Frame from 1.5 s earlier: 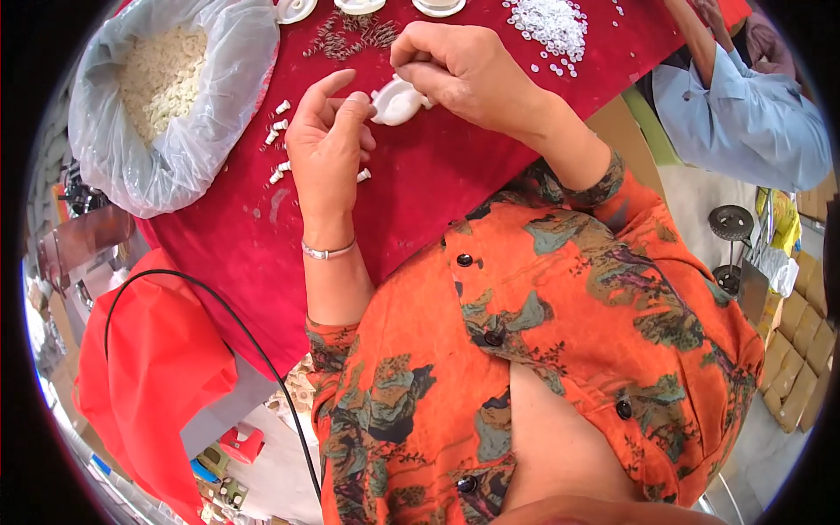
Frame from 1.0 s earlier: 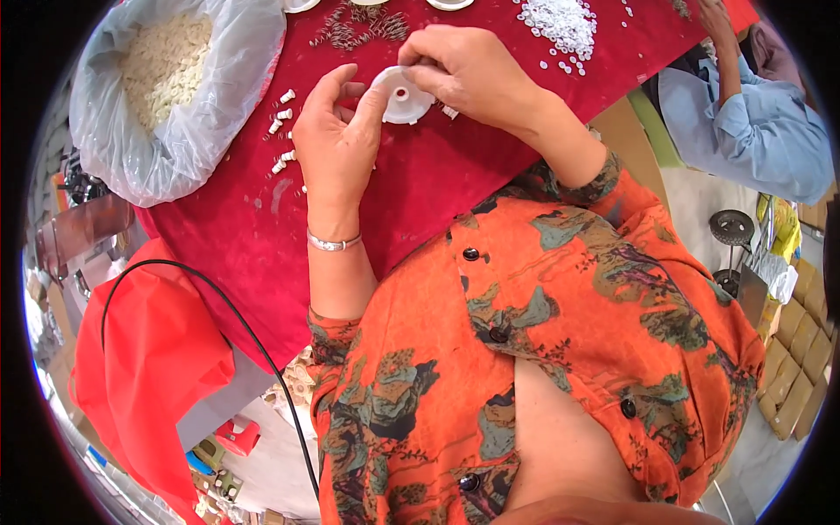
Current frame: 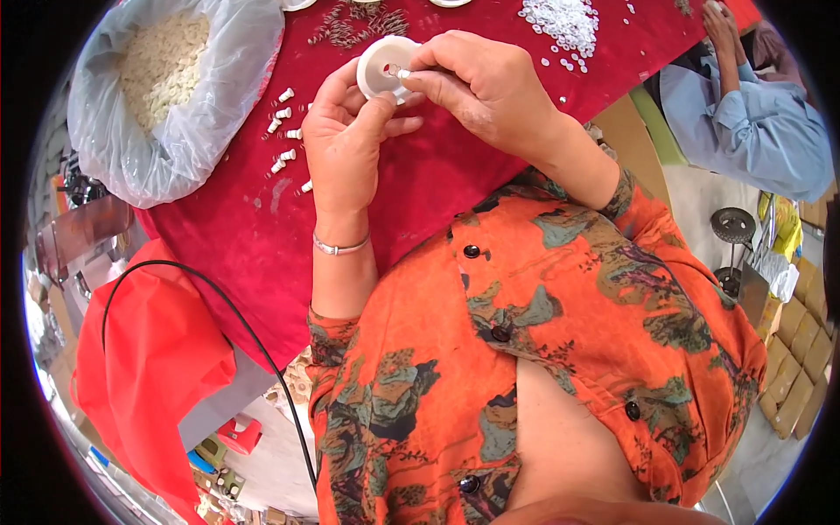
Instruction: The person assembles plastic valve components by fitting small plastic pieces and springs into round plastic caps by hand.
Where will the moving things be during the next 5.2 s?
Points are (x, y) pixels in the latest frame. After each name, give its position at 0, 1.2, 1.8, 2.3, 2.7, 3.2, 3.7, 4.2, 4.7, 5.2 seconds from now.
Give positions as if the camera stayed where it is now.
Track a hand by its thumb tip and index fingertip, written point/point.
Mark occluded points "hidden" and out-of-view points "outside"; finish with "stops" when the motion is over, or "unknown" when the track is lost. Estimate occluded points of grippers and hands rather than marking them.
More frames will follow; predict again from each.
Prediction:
round white plastic cap: (390, 71) (397, 72) (403, 72) (405, 73) (412, 76) (416, 84) (417, 81) (419, 85) (423, 87) (426, 91)
small white pin with spring: (400, 75) (399, 71) (408, 72) (406, 71) hidden hidden hidden (418, 85) hidden hidden
left hand: (385, 92)/(376, 56) (396, 97)/(389, 56) (401, 98)/(395, 56) (406, 97)/(399, 57) (410, 102)/(403, 59) (405, 106)/(404, 62) (399, 104)/(401, 68) (408, 102)/(409, 69) (416, 103)/(416, 69) (381, 84)/(418, 73)
right hand: (417, 80)/(424, 68) (405, 79)/(413, 71) (417, 80)/(417, 69) (412, 83)/(413, 76) (417, 83)/(427, 74) (419, 87)/(438, 64) (418, 91)/(438, 57) (417, 93)/(435, 66) (416, 85)/(435, 72) (431, 94)/(443, 72)

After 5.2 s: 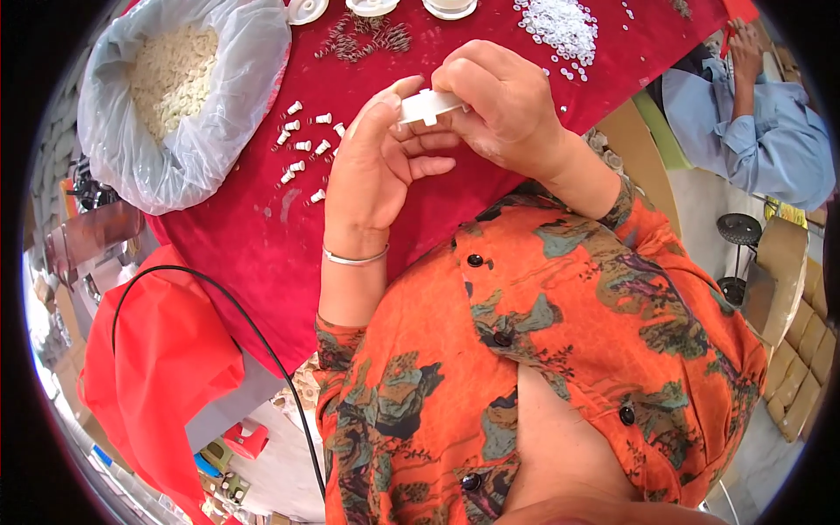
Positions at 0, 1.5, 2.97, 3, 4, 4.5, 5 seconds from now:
round white plastic cap: (429, 106) (420, 102) (401, 95) (398, 93) (387, 102) (400, 99) (406, 106)
small translucent white washer: hidden hidden (437, 85) (429, 88) (397, 106) (401, 107) (406, 109)
left hand: (385, 100)/(421, 88) (403, 124)/(385, 75) (379, 115)/(360, 76) (379, 111)/(362, 73) (389, 104)/(367, 75) (392, 108)/(372, 75) (400, 113)/(379, 77)
right hand: (434, 110)/(444, 89) (523, 20)/(521, 17) (443, 93)/(443, 84) (437, 98)/(435, 88) (411, 107)/(416, 98) (395, 103)/(403, 71) (404, 93)/(414, 78)

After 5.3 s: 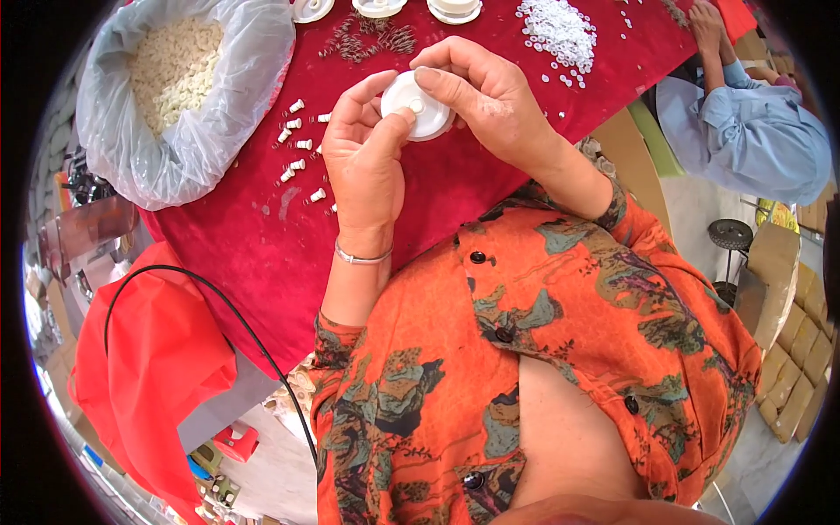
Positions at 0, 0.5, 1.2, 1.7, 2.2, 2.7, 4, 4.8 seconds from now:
round white plastic cap: (417, 105) (417, 134) hidden hidden hidden hidden hidden hidden
round white plastic cap: outside outside outside outside outside outside (312, 95) (371, 82)
small white pin with spring: hidden hidden hidden hidden (319, 112) (325, 111) (397, 93) (371, 82)
left hand: (404, 110)/(389, 72) (411, 120)/(402, 93) (415, 121)/(413, 93) (354, 120)/(353, 89) (242, 146)/(243, 111) (262, 128)/(263, 107) (301, 104)/(302, 79) (367, 105)/(356, 66)
right hand: (422, 76)/(419, 79) (415, 119)/(405, 98) (614, 170)/(612, 168) (456, 115)/(457, 99) (420, 97)/(420, 87) (337, 116)/(341, 104) (422, 93)/(411, 77) (393, 92)/(400, 79)

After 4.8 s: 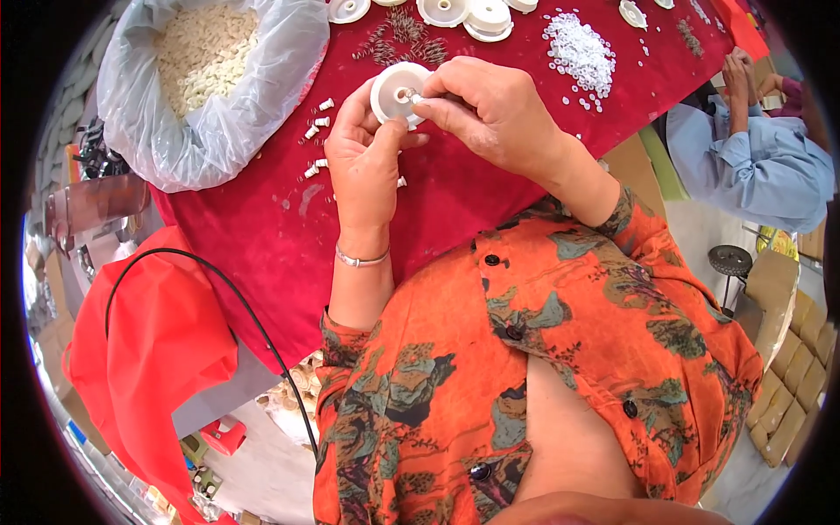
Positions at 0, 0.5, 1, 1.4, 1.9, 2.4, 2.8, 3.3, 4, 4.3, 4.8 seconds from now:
round white plastic cap: (402, 94) (410, 101) (390, 114) (408, 119) (411, 140) (414, 140) (410, 127) (403, 116) (338, 115) (406, 116) (426, 119)
small translucent white washer: hidden hidden hidden hidden hidden hidden hidden hidden hidden (561, 63) (494, 92)
left hand: (398, 116)/(390, 77) (407, 121)/(399, 83) (411, 125)/(397, 97) (419, 130)/(416, 102) (388, 117)/(415, 104) (406, 144)/(400, 109) (404, 138)/(388, 104) (389, 130)/(377, 88) (325, 128)/(301, 95) (397, 124)/(383, 86) (416, 127)/(403, 89)
right hand: (426, 107)/(433, 95) (421, 114)/(430, 103) (414, 120)/(420, 115) (425, 123)/(446, 93) (434, 143)/(453, 126) (444, 141)/(444, 127) (453, 147)/(419, 117) (419, 110)/(410, 83) (471, 104)/(472, 95) (568, 68)/(567, 62) (509, 97)/(508, 89)

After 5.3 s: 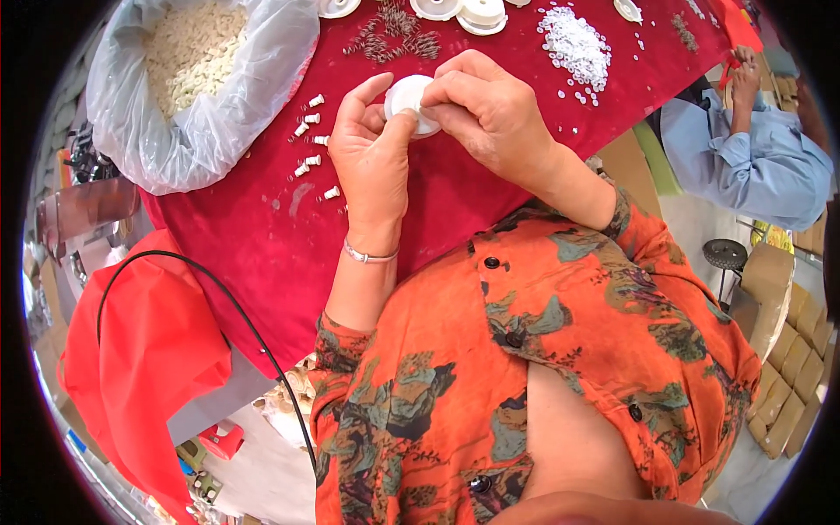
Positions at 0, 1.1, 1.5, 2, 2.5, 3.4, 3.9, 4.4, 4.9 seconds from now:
round white plastic cap: (413, 105) (423, 107) (426, 111) (455, 121) hidden hidden hidden hidden hidden
round white plastic cap: (436, 5) (436, 5) (436, 5) (436, 5) (436, 5) outside (312, 87) (298, 82) (331, 78)
left hand: (412, 112)/(394, 77) (417, 113)/(397, 74) (419, 111)/(397, 68) (457, 121)/(448, 84) (389, 103)/(389, 79) (222, 68)/(232, 40) (297, 82)/(306, 68) (283, 92)/(289, 74) (321, 89)/(323, 65)
right hand: (436, 109)/(432, 99) (425, 109)/(441, 77) (437, 97)/(441, 81) (466, 104)/(460, 102) (623, 159)/(624, 154) (426, 13)/outside (364, 89)/(338, 71) (389, 145)/(393, 125) (398, 136)/(403, 121)

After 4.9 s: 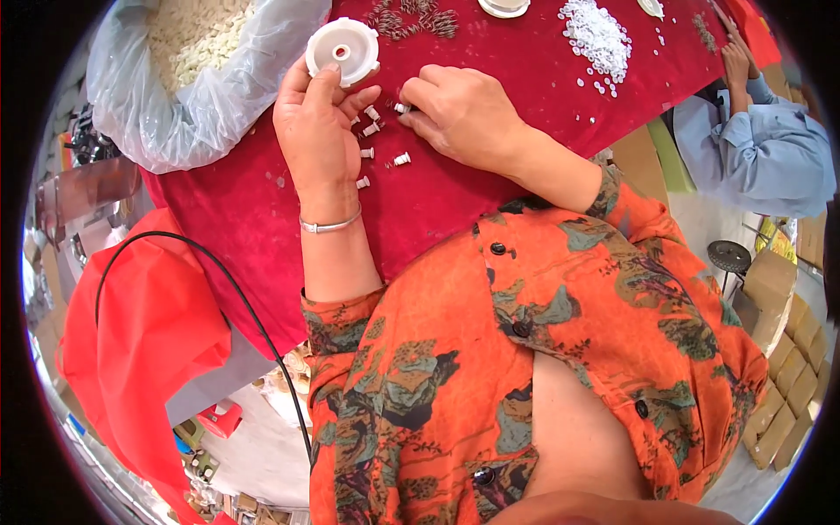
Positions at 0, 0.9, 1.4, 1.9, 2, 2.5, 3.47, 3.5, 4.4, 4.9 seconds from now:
round white plastic cap: (341, 52) (410, 53) (411, 44) (431, 55) (428, 54) (424, 51) (440, 58) (440, 59) (451, 73) (462, 74)
small white pin with spring: (400, 108) (416, 60) (413, 50) hidden hidden hidden hidden hidden hidden hidden
left hand: (330, 64)/(334, 40) (396, 79)/(395, 40) (407, 73)/(403, 34) (407, 88)/(407, 57) (405, 86)/(407, 55) (403, 86)/(405, 54) (414, 93)/(419, 61) (415, 94)/(420, 62) (429, 93)/(438, 59) (442, 95)/(453, 66)
right hand: (409, 116)/(416, 101) (426, 74)/(439, 65) (422, 61)/(426, 53) (420, 79)/(419, 73) (421, 76)/(422, 72) (420, 87)/(430, 79) (429, 88)/(454, 52) (429, 90)/(453, 54) (442, 85)/(463, 58) (454, 81)/(459, 69)

